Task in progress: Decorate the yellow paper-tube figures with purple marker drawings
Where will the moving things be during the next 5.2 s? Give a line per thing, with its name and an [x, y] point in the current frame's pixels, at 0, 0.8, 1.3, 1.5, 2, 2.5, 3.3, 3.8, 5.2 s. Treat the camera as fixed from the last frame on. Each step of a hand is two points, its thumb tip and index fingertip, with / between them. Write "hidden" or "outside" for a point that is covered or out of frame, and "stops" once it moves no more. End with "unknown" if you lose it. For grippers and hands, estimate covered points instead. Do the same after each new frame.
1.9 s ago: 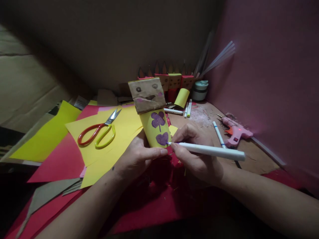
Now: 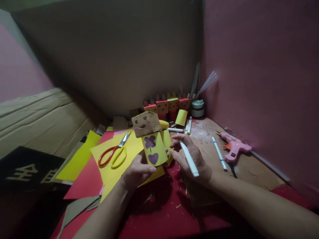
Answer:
yellow paper-tube figure with cardboard head: [151, 137] [147, 133] [145, 136] [145, 134] [148, 130] [155, 125] [151, 138] [152, 145] [156, 155]
white marker with purple tip: [188, 158] [187, 158] [193, 148] [198, 139] [202, 133] [198, 136] [185, 165] [209, 153] [192, 162]
left hand: [156, 171]/[161, 153] [147, 164]/[156, 149] [132, 166]/[144, 148] [128, 160]/[142, 147] [124, 151]/[134, 142] [129, 135]/[140, 136] [150, 143]/[158, 137] [152, 150]/[160, 146] [154, 168]/[164, 152]
right hand: [169, 151]/[171, 140] [174, 146]/[171, 141] [178, 137]/[179, 133] [185, 130]/[187, 127] [187, 124]/[190, 123] [179, 135]/[185, 129] [166, 156]/[175, 142] [189, 137]/[178, 138] [164, 160]/[168, 162]

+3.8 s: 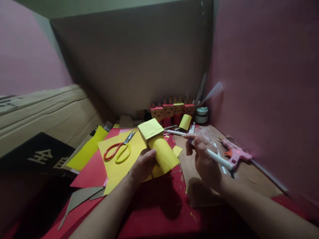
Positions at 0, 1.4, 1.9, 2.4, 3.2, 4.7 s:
yellow paper-tube figure with cardboard head: [157, 144] [162, 152] [163, 152] [163, 153] [159, 150] [158, 149]
white marker with purple tip: [212, 155] [196, 159] [201, 163] [201, 169] [204, 169] [207, 157]
left hand: [158, 148]/[165, 146] [160, 164]/[169, 151] [160, 164]/[170, 154] [161, 166]/[171, 156] [156, 163]/[165, 150] [157, 162]/[165, 150]
right hand: [194, 138]/[183, 139] [170, 156]/[174, 158] [173, 161]/[175, 159] [175, 164]/[176, 160] [179, 160]/[178, 161] [181, 146]/[185, 148]

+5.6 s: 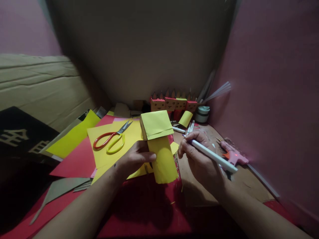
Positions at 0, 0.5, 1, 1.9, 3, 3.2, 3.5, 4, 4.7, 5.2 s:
yellow paper-tube figure with cardboard head: [159, 144] [159, 144] [161, 146] [164, 150] [164, 149] [164, 148] [164, 149] [164, 150] [163, 148] [163, 148]
white marker with purple tip: [211, 155] [208, 151] [208, 168] [205, 166] [205, 176] [207, 175] [208, 167] [206, 166] [208, 167] [210, 168]
left hand: [156, 157]/[166, 144] [157, 157]/[166, 145] [160, 160]/[168, 149] [162, 163]/[171, 151] [162, 162]/[170, 153] [162, 160]/[169, 152] [162, 162]/[171, 152] [163, 163]/[171, 154] [162, 160]/[170, 149] [162, 160]/[170, 149]
right hand: [181, 143]/[186, 141] [184, 147]/[186, 138] [179, 157]/[183, 157] [177, 155]/[182, 155] [173, 168]/[181, 171] [177, 167]/[183, 171] [180, 157]/[183, 156] [178, 155]/[181, 155] [180, 157]/[183, 161] [180, 161]/[185, 165]

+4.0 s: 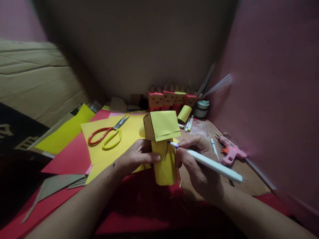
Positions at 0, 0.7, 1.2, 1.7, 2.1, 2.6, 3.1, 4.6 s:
white marker with purple tip: [206, 161] [209, 163] [211, 163] [205, 166] [202, 165] [199, 164] [206, 164] [209, 161]
right hand: [177, 150]/[180, 150] [179, 153]/[182, 157] [179, 156]/[184, 161] [175, 157]/[180, 157] [172, 156]/[177, 156] [171, 158]/[175, 158] [175, 153]/[179, 157] [179, 151]/[184, 156]

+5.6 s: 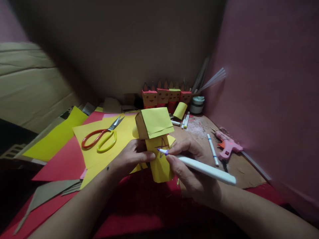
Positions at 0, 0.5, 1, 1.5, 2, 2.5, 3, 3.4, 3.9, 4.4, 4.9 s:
white marker with purple tip: [197, 165] [194, 164] [200, 166] [204, 163] [206, 160] [206, 156] [203, 157] [201, 154] stops
left hand: [159, 156]/[165, 146] [160, 156]/[164, 147] [160, 156]/[164, 148] [157, 154]/[162, 144] [156, 153]/[162, 143] [151, 154]/[162, 142] stops
right hand: [167, 158]/[172, 158] [165, 158]/[168, 157] [170, 156]/[175, 159] [173, 154]/[179, 159] [176, 151]/[181, 156] [176, 148]/[180, 148] [173, 151]/[177, 153] [173, 148]/[176, 151] [175, 145]/[179, 149] [174, 144]/[178, 148] [175, 145]/[180, 151]

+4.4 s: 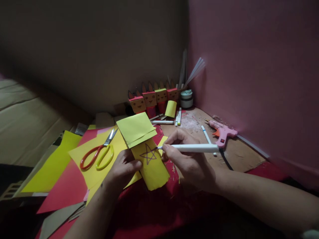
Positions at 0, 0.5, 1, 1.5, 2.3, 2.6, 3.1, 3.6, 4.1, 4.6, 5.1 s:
yellow paper-tube figure with cardboard head: [143, 148] [143, 148] [144, 148] [143, 149] [144, 148] [143, 148] [138, 151] [138, 152] [132, 142] [138, 137] [136, 141]
white marker with purple tip: [188, 148] [189, 149] [191, 153] [191, 149] [192, 150] [191, 146] [194, 154] [191, 157] [184, 174] [176, 170] [181, 156]
left hand: [143, 162]/[153, 150] [142, 164]/[153, 153] [143, 163]/[152, 151] [143, 163]/[154, 153] [144, 163]/[153, 150] [143, 164]/[152, 148] [135, 168]/[149, 152] [138, 168]/[151, 152] [142, 156]/[146, 148] [144, 146]/[146, 138] [136, 150]/[144, 137]
right hand: [162, 147]/[168, 150] [163, 148]/[169, 152] [164, 153]/[167, 156] [164, 149]/[168, 152] [165, 150]/[168, 153] [165, 147]/[170, 150] [163, 156]/[166, 153] [161, 159]/[163, 158] [158, 175]/[147, 170] [155, 169]/[144, 167] [158, 149]/[150, 145]

